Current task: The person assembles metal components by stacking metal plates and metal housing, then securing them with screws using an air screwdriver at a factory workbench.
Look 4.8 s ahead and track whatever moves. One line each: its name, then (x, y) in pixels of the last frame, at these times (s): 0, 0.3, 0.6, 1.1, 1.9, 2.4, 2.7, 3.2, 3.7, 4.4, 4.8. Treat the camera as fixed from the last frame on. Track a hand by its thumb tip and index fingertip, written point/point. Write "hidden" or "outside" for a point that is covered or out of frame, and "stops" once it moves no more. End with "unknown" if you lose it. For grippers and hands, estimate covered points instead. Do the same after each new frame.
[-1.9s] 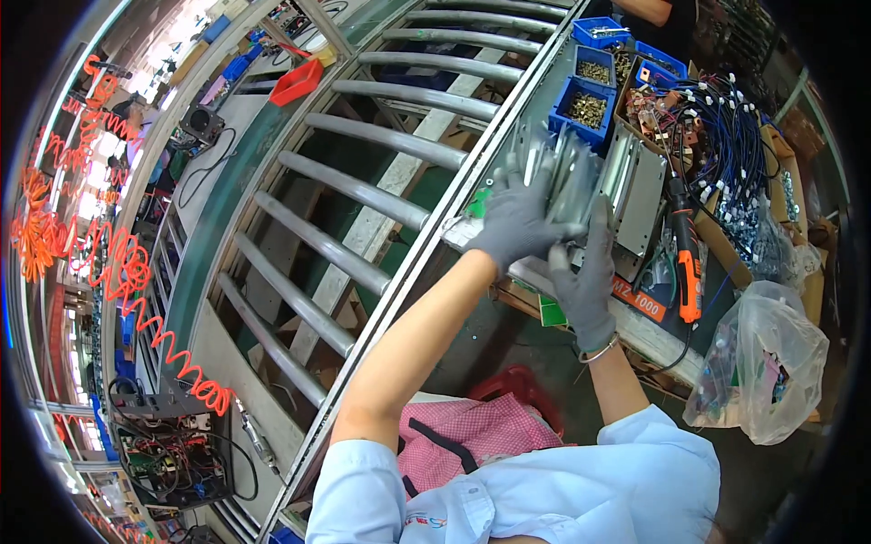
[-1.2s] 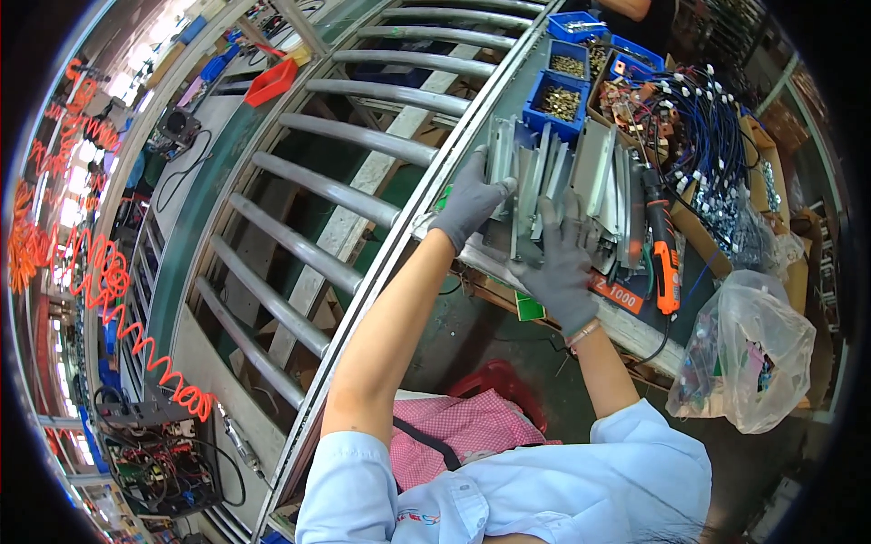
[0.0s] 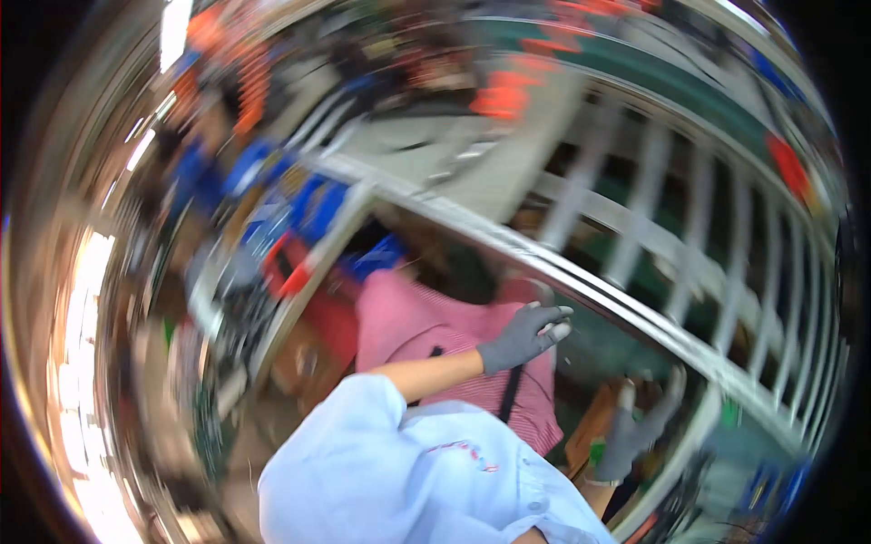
flat silver metal plate with holes: hidden (218, 403) (218, 403) (229, 396) (222, 394) (218, 287) (258, 270) stops
air screwdriver with orange coiled hose: (465, 156) (465, 156) (465, 156) (465, 156) (465, 156) (465, 156) (465, 156) (465, 156) (475, 163) (480, 205) (272, 193)
left hand: (565, 328)/(567, 309) (373, 320)/(365, 311) (274, 363)/(240, 360) (242, 417)/(229, 383) (224, 406)/(222, 383) (241, 312)/(234, 294) (284, 291)/(282, 284) (258, 264)/(261, 264) (250, 257)/(254, 257) (232, 270)/(238, 260) (268, 277)/(276, 268)
right hand: (631, 389)/(677, 368) (548, 304)/(568, 264) (445, 277)/(452, 233) (323, 291)/(311, 254) (359, 290)/(352, 248) (328, 295)/(321, 250) (367, 274)/(363, 234) (444, 199)/(444, 158) (456, 163)/(476, 162) (483, 184)/(477, 181) (275, 193)/(265, 163)

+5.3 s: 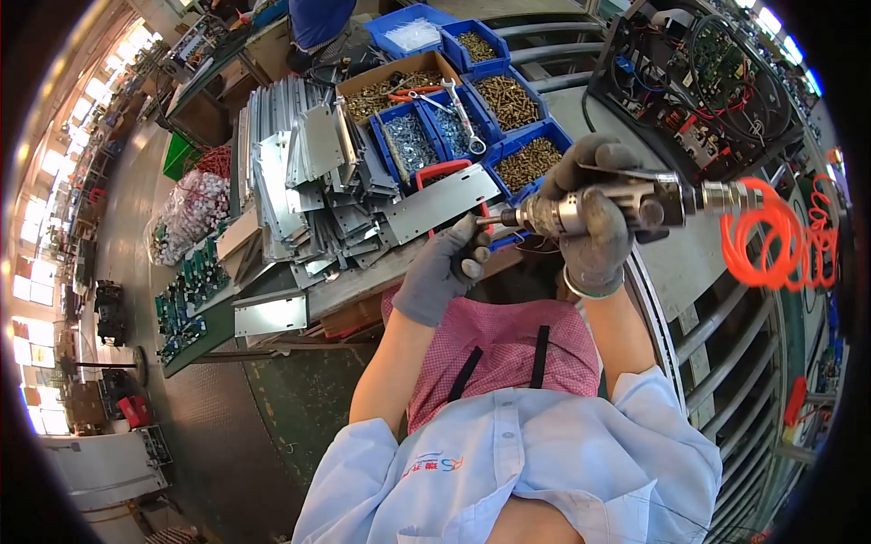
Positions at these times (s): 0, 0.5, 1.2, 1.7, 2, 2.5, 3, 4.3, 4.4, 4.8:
air screwdriver with orange coiled hose: (608, 208) (597, 169) (574, 136) (556, 120) (534, 105) (488, 83) (502, 93) (589, 413) (590, 423) (599, 417)
left hand: (461, 217)/(477, 223) (458, 195)/(470, 203) (468, 166)/(474, 178) (482, 174)/(481, 184) (437, 158)/(461, 161) (444, 168)/(458, 156) (455, 174)/(466, 163) (504, 363)/(517, 374) (508, 366)/(521, 376) (507, 372)/(519, 384)
right hand: (584, 205)/(605, 158) (598, 146)/(585, 121) (566, 119)/(562, 120) (527, 121)/(532, 112) (504, 109)/(509, 101) (461, 98)/(470, 90) (475, 104)/(477, 91) (555, 409)/(560, 391) (555, 419)/(573, 392) (572, 410)/(560, 394)

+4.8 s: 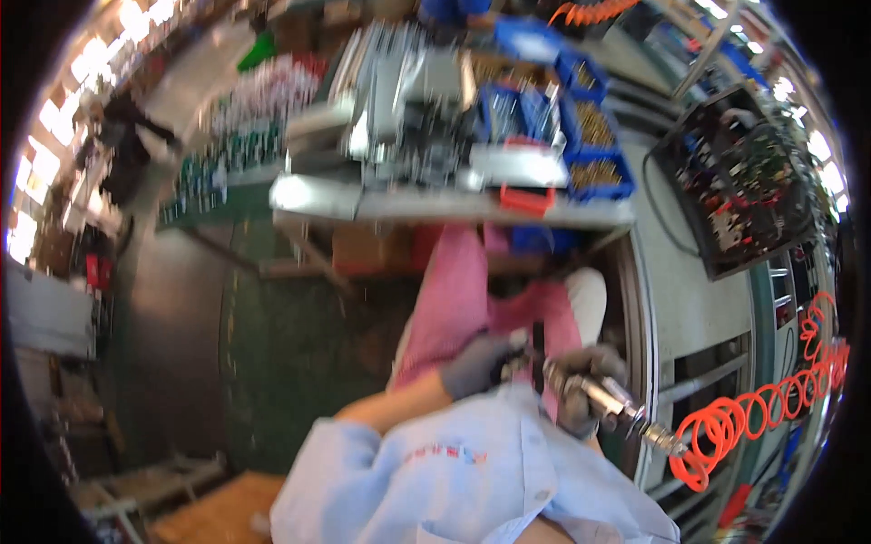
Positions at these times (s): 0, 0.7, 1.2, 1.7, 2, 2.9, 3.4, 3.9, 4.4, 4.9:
flat silver metal plate with holes: (517, 167) (517, 167) (517, 167) (517, 167) (517, 167) (517, 167) (517, 167) (517, 167) (532, 176) (540, 168)
air screwdriver with orange coiled hose: (603, 396) (584, 400) (600, 400) (583, 404) (593, 393) (642, 193) (627, 189) (601, 192) (608, 156) (624, 138)
left hand: (523, 335)/(527, 353) (497, 360)/(505, 372) (502, 368)/(510, 380) (482, 370)/(494, 379) (477, 354)/(491, 361) (517, 171)/(544, 214) (531, 187)/(559, 204) (522, 178)/(542, 197) (511, 168)/(521, 157) (515, 162)/(524, 155)
right hand: (579, 382)/(571, 366) (566, 400)/(586, 366) (575, 398)/(594, 370) (552, 417)/(568, 378) (560, 400)/(558, 370) (631, 197)/(645, 160) (607, 177)/(617, 162) (576, 180)/(582, 166) (578, 149)/(585, 132) (592, 135)/(596, 124)

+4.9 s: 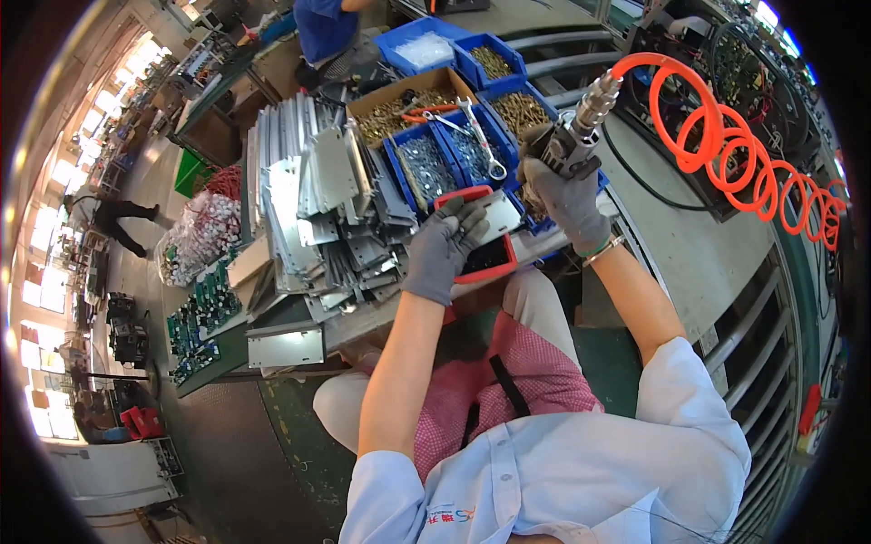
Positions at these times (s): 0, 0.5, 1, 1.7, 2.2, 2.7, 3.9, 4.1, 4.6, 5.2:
flat silver metal plate with holes: (483, 222) (482, 228) (458, 247) (458, 247) (458, 247) (458, 247) (457, 244) (466, 233) (475, 235) (479, 224)
air screwdriver with orange coiled hose: (566, 147) (536, 135) (617, 283) (567, 321) (577, 314) (564, 235) (527, 220) (532, 214) (532, 219) (547, 212)
left hand: (456, 219)/(462, 202) (458, 222)/(467, 205) (451, 287)/(464, 272) (434, 336)/(452, 335) (436, 334)/(452, 332) (456, 259)/(474, 264) (445, 226)/(438, 230) (451, 222)/(442, 223) (464, 223)/(456, 228) (455, 220)/(453, 213)
right hand: (525, 164)/(524, 145) (507, 163)/(502, 144) (573, 276)/(588, 233) (523, 332)/(533, 281) (552, 315)/(541, 274) (536, 229)/(532, 201) (486, 218)/(487, 193) (490, 220)/(494, 192) (493, 222)/(500, 194) (505, 212)/(512, 186)

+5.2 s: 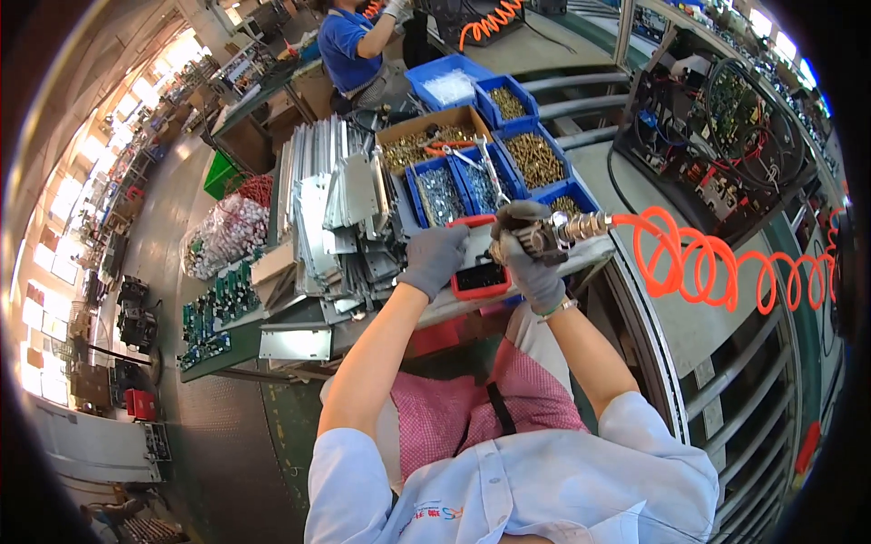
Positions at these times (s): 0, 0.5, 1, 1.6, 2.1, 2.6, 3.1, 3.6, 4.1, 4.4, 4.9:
flat silver metal plate with holes: (478, 245) (484, 244) (481, 245) (464, 254) (428, 258) (421, 263) (421, 263) (421, 263) (440, 260) (444, 260) (454, 253)
air screwdriver with orange coiled hose: (539, 238) (539, 234) (536, 229) (534, 227) (518, 229) (485, 240) (513, 218) (519, 212) (476, 204) (436, 195) (420, 189)
left hand: (462, 243)/(461, 237) (467, 250)/(464, 247) (458, 252)/(458, 245) (431, 236)/(441, 232) (414, 261)/(421, 250) (406, 257)/(419, 266) (437, 255)/(446, 269) (421, 256)/(437, 260) (442, 271)/(448, 288) (455, 279)/(457, 296) (459, 275)/(459, 291)
right hand: (502, 237)/(509, 213) (506, 234)/(508, 215) (502, 231)/(503, 211) (501, 229)/(501, 210) (491, 220)/(490, 186) (463, 231)/(461, 197) (493, 210)/(492, 182) (500, 206)/(496, 187) (455, 204)/(455, 188) (410, 207)/(409, 191) (397, 216)/(394, 205)

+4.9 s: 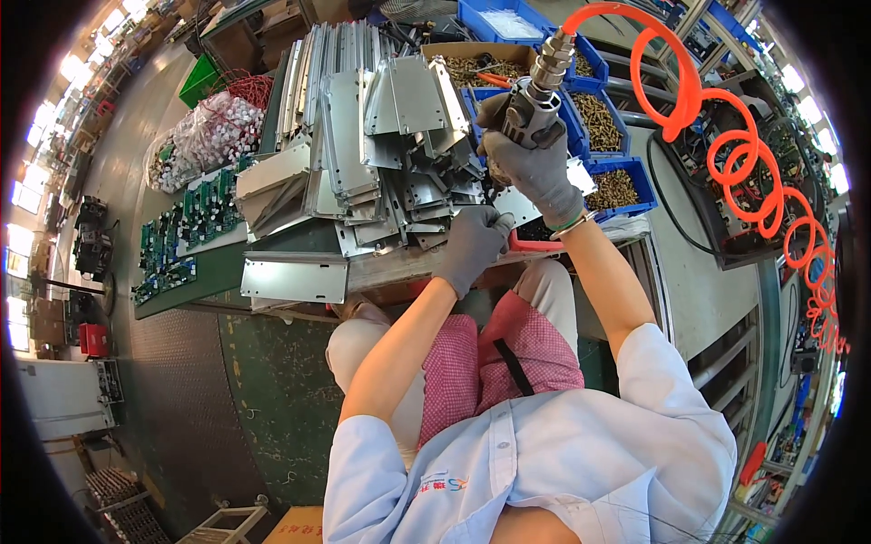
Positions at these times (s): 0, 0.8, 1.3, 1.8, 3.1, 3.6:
flat silver metal plate with holes: (533, 194) (532, 190) (532, 190) (527, 189) (510, 201) (531, 212)
air screwdriver with orange coiled hose: (528, 113) (625, 224) (620, 214) (619, 185) (559, 151) (672, 278)
left hand: (509, 219)/(503, 237) (479, 211)/(489, 215) (476, 200)/(486, 225) (512, 213)/(513, 202) (495, 196)/(496, 217) (501, 199)/(497, 221)
right hand: (489, 135)/(486, 120) (598, 209)/(610, 172) (602, 198)/(605, 158) (604, 165)/(608, 143) (511, 168)/(508, 146) (639, 268)/(670, 209)

